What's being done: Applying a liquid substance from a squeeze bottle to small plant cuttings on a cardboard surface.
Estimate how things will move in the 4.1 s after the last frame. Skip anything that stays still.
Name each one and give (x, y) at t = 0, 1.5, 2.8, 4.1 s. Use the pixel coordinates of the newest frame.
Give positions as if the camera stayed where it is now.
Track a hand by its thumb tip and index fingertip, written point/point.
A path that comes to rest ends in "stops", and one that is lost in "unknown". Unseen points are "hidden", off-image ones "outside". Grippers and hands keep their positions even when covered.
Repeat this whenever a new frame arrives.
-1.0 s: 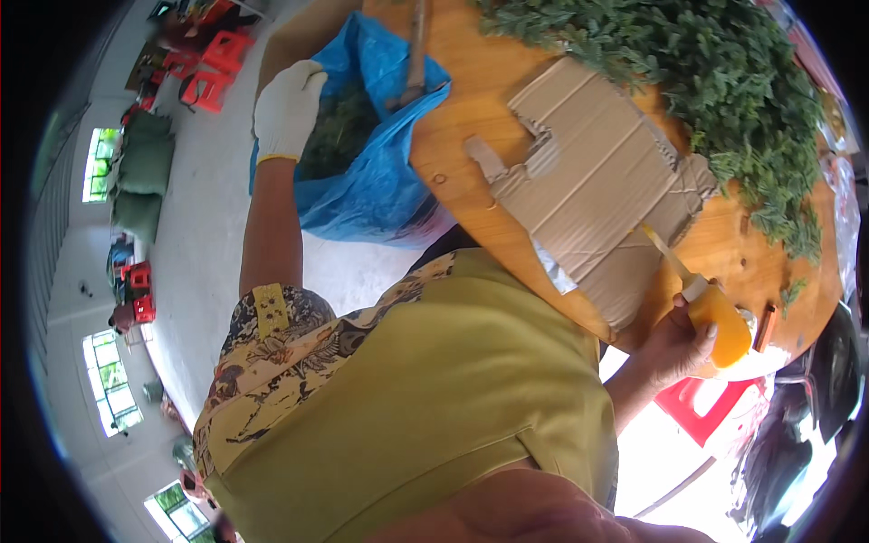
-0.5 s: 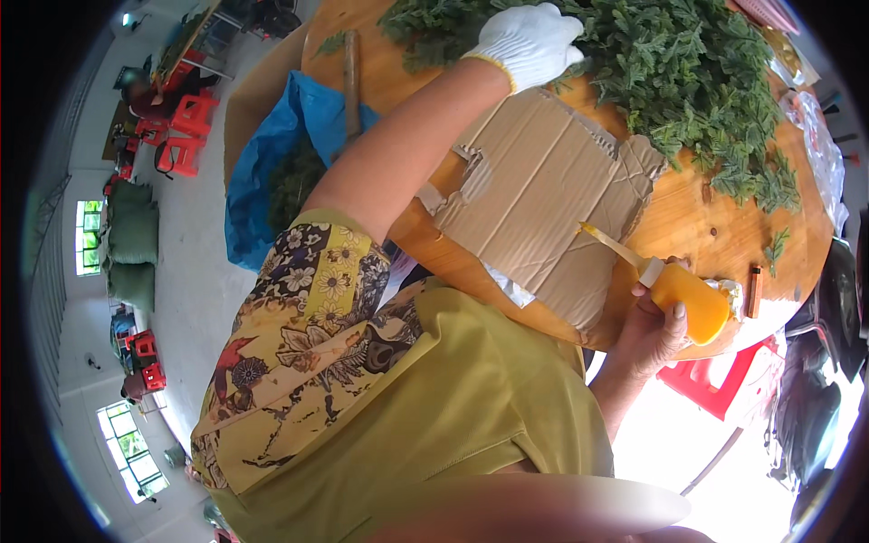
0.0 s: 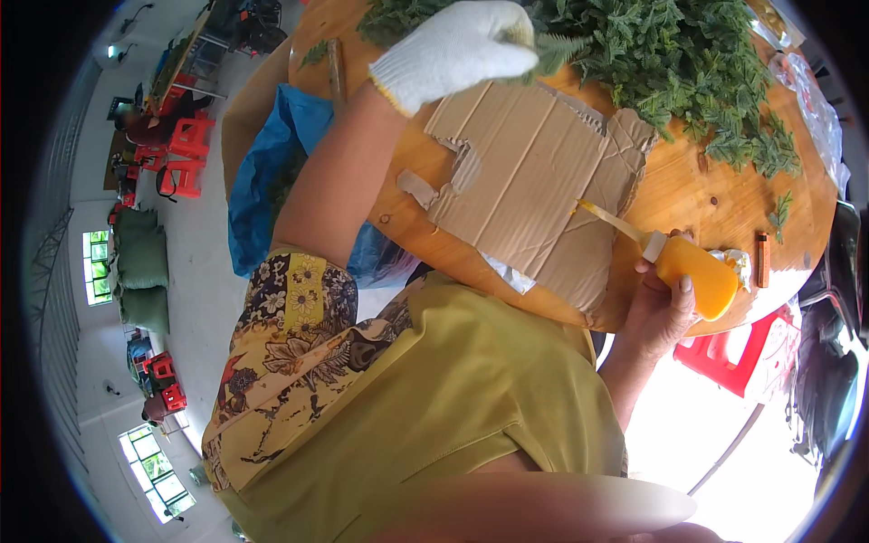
orange squeeze bottle with long nozzle: (690, 271) (708, 315) (665, 309) (646, 320)
small green plant sprig: (554, 52) (560, 171) (577, 186) (579, 184)
left hand: (523, 56)/(528, 43) (548, 163)/(551, 144) (559, 177)/(558, 172) (565, 174)/(562, 172)
right hand: (689, 279)/(702, 242) (703, 325)/(730, 268) (630, 309)/(672, 268) (601, 309)/(653, 283)

